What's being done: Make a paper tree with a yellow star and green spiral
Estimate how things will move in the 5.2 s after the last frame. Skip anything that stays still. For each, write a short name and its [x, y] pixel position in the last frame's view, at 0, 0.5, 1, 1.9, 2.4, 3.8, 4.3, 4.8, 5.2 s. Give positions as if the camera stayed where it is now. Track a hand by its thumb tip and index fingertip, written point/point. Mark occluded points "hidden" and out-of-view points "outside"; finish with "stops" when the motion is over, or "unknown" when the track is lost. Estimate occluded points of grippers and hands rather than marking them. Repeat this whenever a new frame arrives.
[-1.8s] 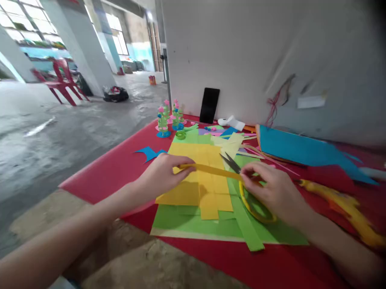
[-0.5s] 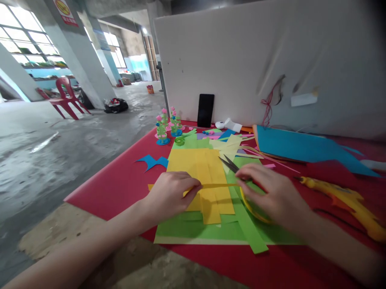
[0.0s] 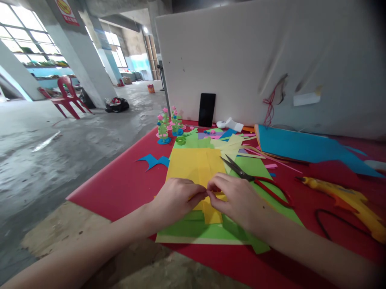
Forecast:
long yellow paper strip: [204, 193] [202, 180] [202, 188] [211, 178] [215, 185] [215, 199] [224, 149] [210, 184] [198, 192]
left hand: [204, 193]/[204, 197] [196, 179]/[198, 182] [204, 189]/[209, 185] [198, 175]/[202, 164] [209, 191]/[213, 185] [213, 200]/[208, 201] [173, 148]/[180, 150] [219, 206]/[229, 184] [217, 206]/[224, 188]
right hand: [212, 191]/[211, 196] [257, 171]/[259, 175] [223, 193]/[220, 200] [238, 185]/[240, 197] [232, 192]/[226, 180] [246, 177]/[254, 182] [271, 143]/[270, 146] [228, 199]/[225, 207] [227, 203]/[231, 218]

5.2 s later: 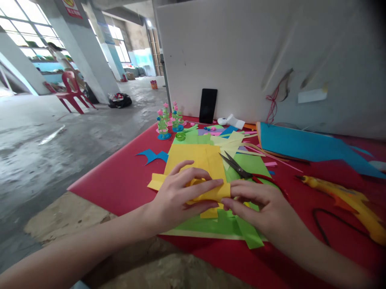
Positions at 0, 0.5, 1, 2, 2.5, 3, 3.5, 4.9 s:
long yellow paper strip: [193, 186] [189, 190] [184, 192] [212, 190] [236, 187] [235, 205] [235, 199] [258, 189]
left hand: [212, 201]/[219, 183] [213, 199]/[216, 193] [213, 199]/[217, 201] [203, 189]/[208, 192] [193, 174]/[195, 176] [209, 198]/[212, 199] [200, 185]/[204, 186] [183, 160]/[186, 161]
right hand: [222, 198]/[225, 213] [228, 198]/[223, 196] [225, 200]/[220, 200] [227, 188]/[221, 176] [228, 182]/[224, 188] [219, 199]/[216, 203] [223, 192]/[221, 197] [238, 180]/[236, 187]

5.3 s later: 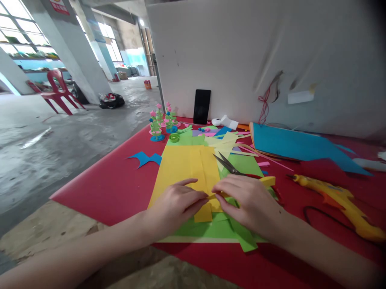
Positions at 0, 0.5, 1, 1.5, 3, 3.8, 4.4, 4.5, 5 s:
long yellow paper strip: [232, 189] [219, 199] [205, 164] [203, 169] [194, 171] [190, 205] [189, 182] [192, 188] [196, 193]
left hand: [206, 201]/[208, 203] [203, 203]/[208, 202] [181, 168]/[186, 170] [187, 176]/[192, 177] [186, 174]/[185, 166] [204, 203]/[204, 205] [191, 182]/[192, 182] [195, 188]/[199, 187] [197, 191]/[200, 193]
right hand: [219, 195]/[214, 197] [221, 196]/[216, 199] [245, 159]/[244, 159] [245, 158]/[241, 154] [234, 174]/[233, 176] [217, 199]/[216, 204] [231, 171]/[231, 169] [221, 187]/[220, 186] [216, 203]/[214, 206]

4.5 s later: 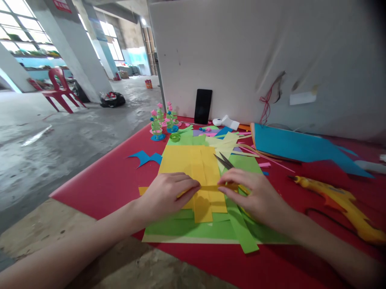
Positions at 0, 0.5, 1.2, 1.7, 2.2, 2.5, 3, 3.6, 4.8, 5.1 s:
long yellow paper strip: [193, 189] [196, 193] [197, 199] [218, 169] [218, 176] [222, 167] [215, 183] [214, 192] [212, 158] [201, 166]
left hand: [196, 189]/[199, 188] [198, 192]/[201, 194] [205, 199]/[207, 202] [175, 158]/[177, 158] [204, 197]/[207, 180] [205, 193]/[205, 181] [204, 188]/[209, 198] [212, 206]/[184, 204] [228, 165]/[235, 145] [243, 165]/[244, 158]
right hand: [222, 188]/[221, 187] [217, 204]/[215, 207] [217, 203]/[215, 209] [257, 178]/[254, 179] [244, 166]/[244, 170] [247, 146]/[229, 152] [212, 193]/[207, 186] [225, 172]/[224, 172] [247, 154]/[244, 148] [251, 159]/[252, 154]

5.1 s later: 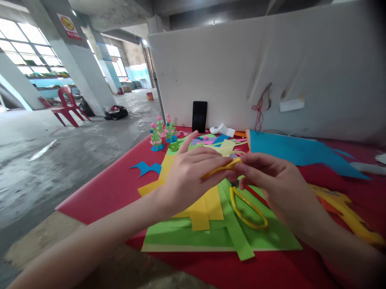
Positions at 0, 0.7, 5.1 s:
long yellow paper strip: [193, 175] [247, 161] [153, 174]
left hand: [230, 172]/[232, 165] [208, 189]/[206, 200] [183, 186]/[183, 191]
right hand: [236, 167]/[237, 162] [295, 120]/[291, 125] unknown

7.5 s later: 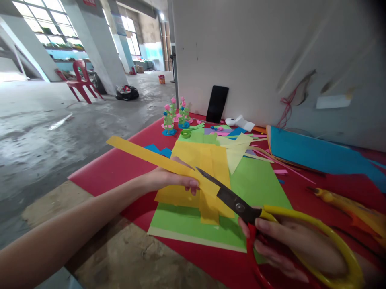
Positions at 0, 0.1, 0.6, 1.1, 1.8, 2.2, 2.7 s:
long yellow paper strip: [164, 162] [164, 162] [157, 153] [162, 155] [204, 176] [210, 219] [208, 227]
scissors with red and yellow handles: [255, 218] [254, 218] [258, 218] [251, 184] stops
left hand: [197, 185]/[196, 191] [197, 185]/[196, 191] [191, 167]/[191, 173] [196, 158]/[198, 167] [201, 258]/[236, 271] [210, 174]/[214, 168] [209, 198]/[221, 187]
right hand: [251, 219]/[250, 238] [250, 221]/[254, 243] [277, 256]/[238, 232] [250, 190]/[253, 176] [243, 155]/[249, 170] [236, 158]/[236, 168] [215, 165]/[213, 171]

